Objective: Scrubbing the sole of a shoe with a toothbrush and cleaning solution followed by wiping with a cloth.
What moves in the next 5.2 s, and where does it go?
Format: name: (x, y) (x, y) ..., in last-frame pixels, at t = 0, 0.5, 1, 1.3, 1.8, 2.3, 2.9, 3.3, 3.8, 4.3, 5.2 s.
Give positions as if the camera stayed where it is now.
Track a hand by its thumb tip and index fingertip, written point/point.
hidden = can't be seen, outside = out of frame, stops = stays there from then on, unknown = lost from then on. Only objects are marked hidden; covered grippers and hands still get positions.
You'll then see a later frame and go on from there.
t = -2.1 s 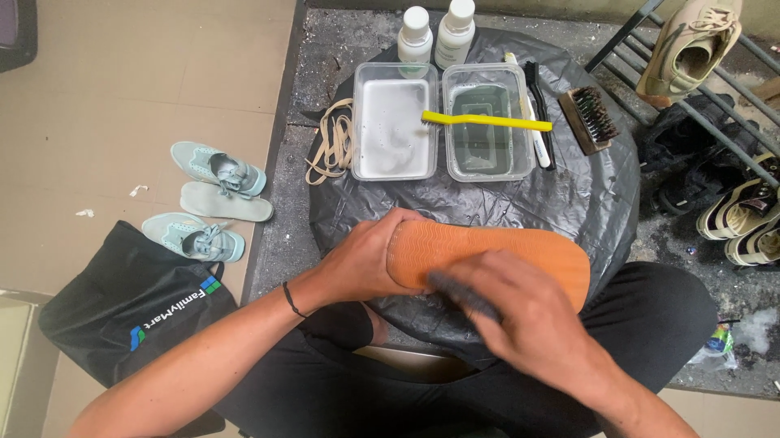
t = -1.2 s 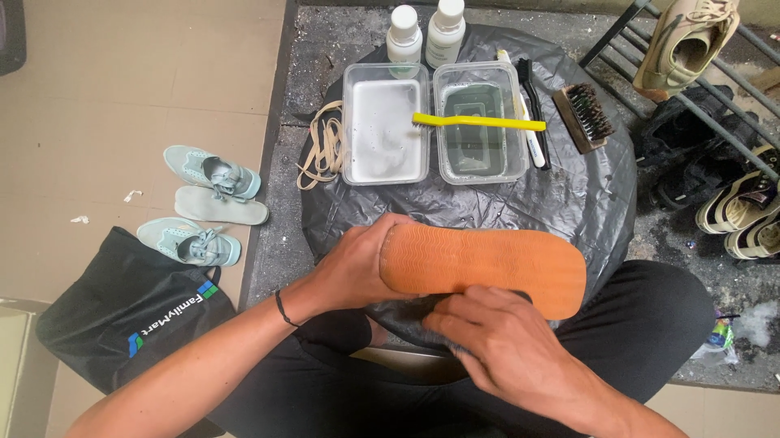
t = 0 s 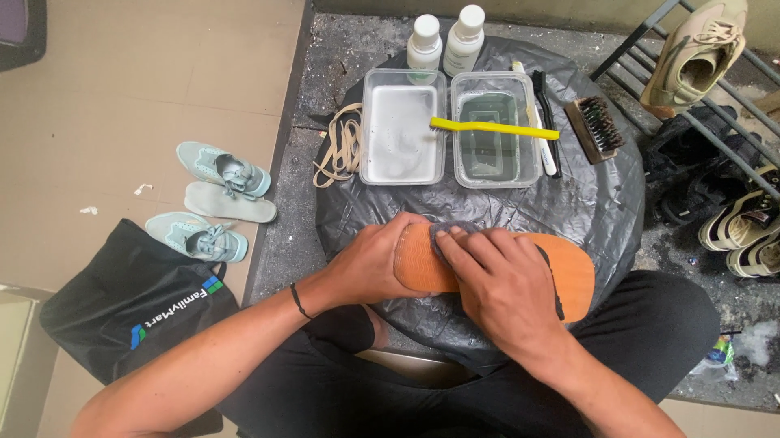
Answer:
gray cloth with black trim: (497, 255) (477, 284) (482, 254) (485, 273) (497, 251) (496, 283) (495, 257) (507, 274) (514, 260) (545, 252) (553, 252)
left hand: (431, 296)/(428, 226) (435, 298)/(427, 231) (426, 293)/(427, 226) (408, 282)/(428, 231) (430, 291)/(425, 234) (429, 298)/(435, 227) (423, 284)/(428, 222) (428, 299)/(433, 220) stops
right hand: (462, 256)/(441, 231) (458, 290)/(442, 266) (424, 277)/(402, 257) (432, 315)/(403, 306) (442, 257)/(415, 236) (440, 326)/(413, 319) (433, 288)/(417, 264) (471, 286)/(453, 261) (461, 283)/(441, 269) (466, 255)/(455, 235) (482, 245)/(472, 240)

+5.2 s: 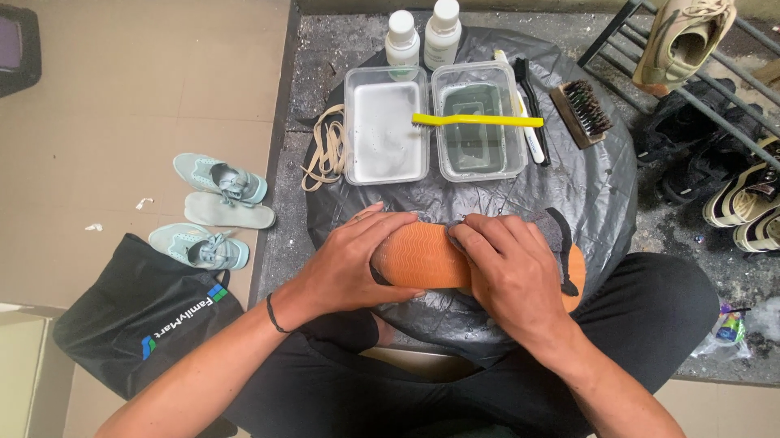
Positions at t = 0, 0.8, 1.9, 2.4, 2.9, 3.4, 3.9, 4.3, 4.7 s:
gray cloth with black trim: (534, 241) (516, 248) (543, 232) (531, 263) (523, 263) (537, 237) (545, 237) (530, 265) (546, 238)
right hand: (464, 239)/(454, 235) (444, 257)/(429, 246) (476, 237)/(461, 225) (461, 302)/(441, 295) (456, 303)/(434, 293) (467, 250)/(455, 235) (493, 250)/(477, 234) (457, 299)/(435, 287) (466, 246)/(457, 233)

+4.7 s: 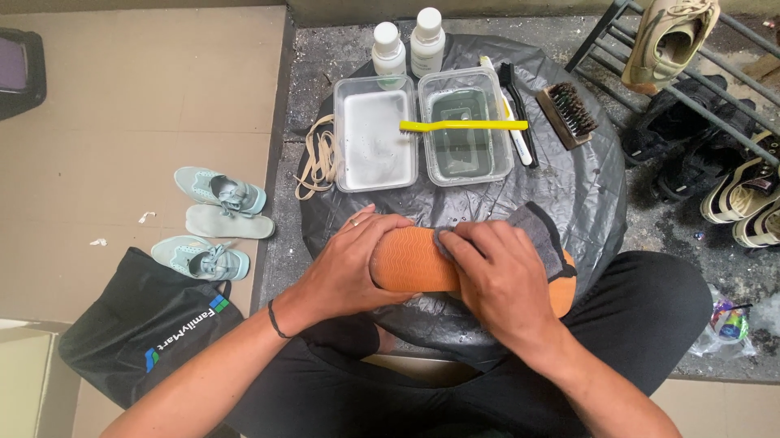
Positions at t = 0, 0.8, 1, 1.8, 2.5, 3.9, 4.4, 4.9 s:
shoe with orange sole: (473, 262) (478, 261) (480, 261) (488, 255) (486, 261) (434, 244) (429, 243) (426, 246)
gray cloth with black trim: (528, 237) (615, 321) (666, 241) (612, 186) (571, 192) (566, 182) stops
yellow toothbrush: (463, 124) (463, 124) (463, 124) (463, 124) (463, 124) (460, 121) (422, 135) (415, 137)
left hand: (415, 296)/(409, 223) (427, 303)/(420, 217) (411, 238)/(407, 239) (432, 245)/(429, 214) (429, 297)/(435, 223) (386, 272)/(376, 208) (351, 201)/(363, 195) (330, 186)/(328, 195)
right hand: (452, 247)/(444, 234) (570, 294)/(548, 281) (622, 205)/(611, 193) (607, 159)/(609, 145) (579, 167)/(594, 159) (469, 129)/(464, 120) (421, 133)/(419, 139) (412, 140)/(410, 141)

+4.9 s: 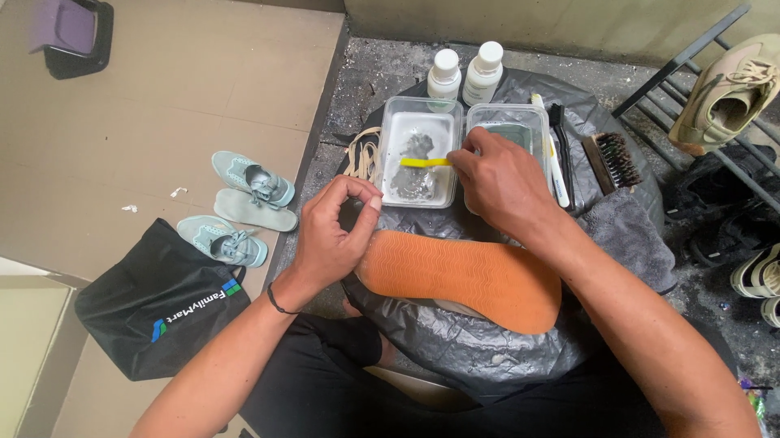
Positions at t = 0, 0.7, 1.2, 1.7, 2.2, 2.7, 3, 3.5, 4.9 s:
shoe with orange sole: (459, 273) (463, 271) (465, 272) (467, 274) (477, 269) stops
yellow toothbrush: (461, 162) (483, 162) (489, 157) (494, 158) (551, 149) (539, 163) (542, 163) (550, 158) (563, 157)
left hand: (374, 198)/(371, 206) (386, 205)/(391, 210) (389, 204)/(396, 212) (399, 207)/(404, 213) (440, 270)/(432, 228) (436, 300)/(447, 229) (432, 306)/(442, 229) (423, 306)/(433, 226) (419, 301)/(432, 236)
right hand: (458, 165)/(456, 165) (489, 165)/(485, 159) (494, 160)/(492, 156) (498, 160)/(494, 156) (561, 150)/(557, 152) (552, 161)/(544, 163) (558, 167)/(547, 156) (566, 164)/(558, 151) (576, 163)/(570, 155)

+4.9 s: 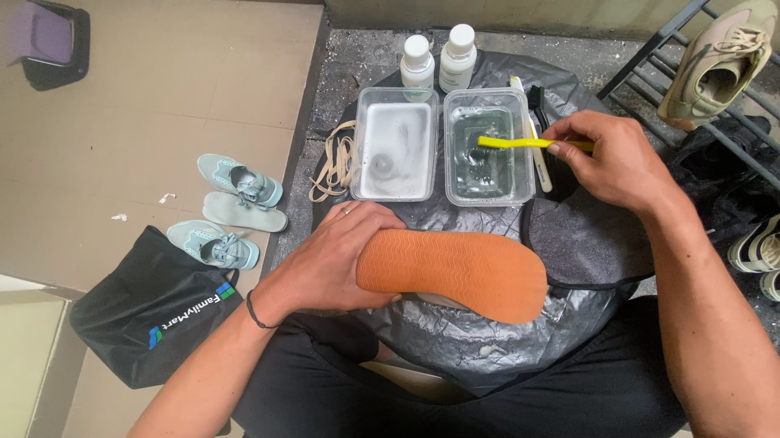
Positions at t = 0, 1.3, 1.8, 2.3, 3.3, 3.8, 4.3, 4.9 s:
yellow toothbrush: (540, 144) (539, 142) (453, 231) (450, 218) (454, 219) (453, 220) (443, 257) (442, 261)
right hand: (553, 149)/(547, 141) (550, 149)/(546, 138) (425, 252)/(457, 222) (428, 246)/(457, 217) (423, 241)/(458, 218) (424, 244)/(456, 220) (405, 284)/(447, 257) (404, 290)/(441, 263)

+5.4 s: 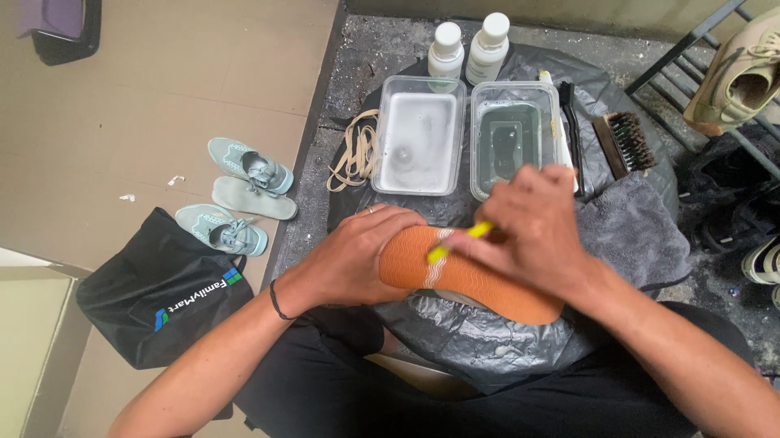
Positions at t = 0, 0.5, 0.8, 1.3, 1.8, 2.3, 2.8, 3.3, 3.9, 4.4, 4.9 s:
yellow toothbrush: (483, 227) (493, 212) (497, 208) (485, 247) (487, 248) (502, 206) (477, 244) (476, 236) (470, 238) (485, 209) (461, 251)
right hand: (444, 249)/(486, 234) (452, 226)/(499, 213) (462, 228)/(502, 210) (450, 279)/(487, 252) (448, 280)/(484, 250) (463, 225)/(506, 205) (441, 275)/(465, 247) (437, 260)/(470, 241) (430, 262)/(467, 243) (441, 224)/(489, 209) (424, 282)/(459, 252)

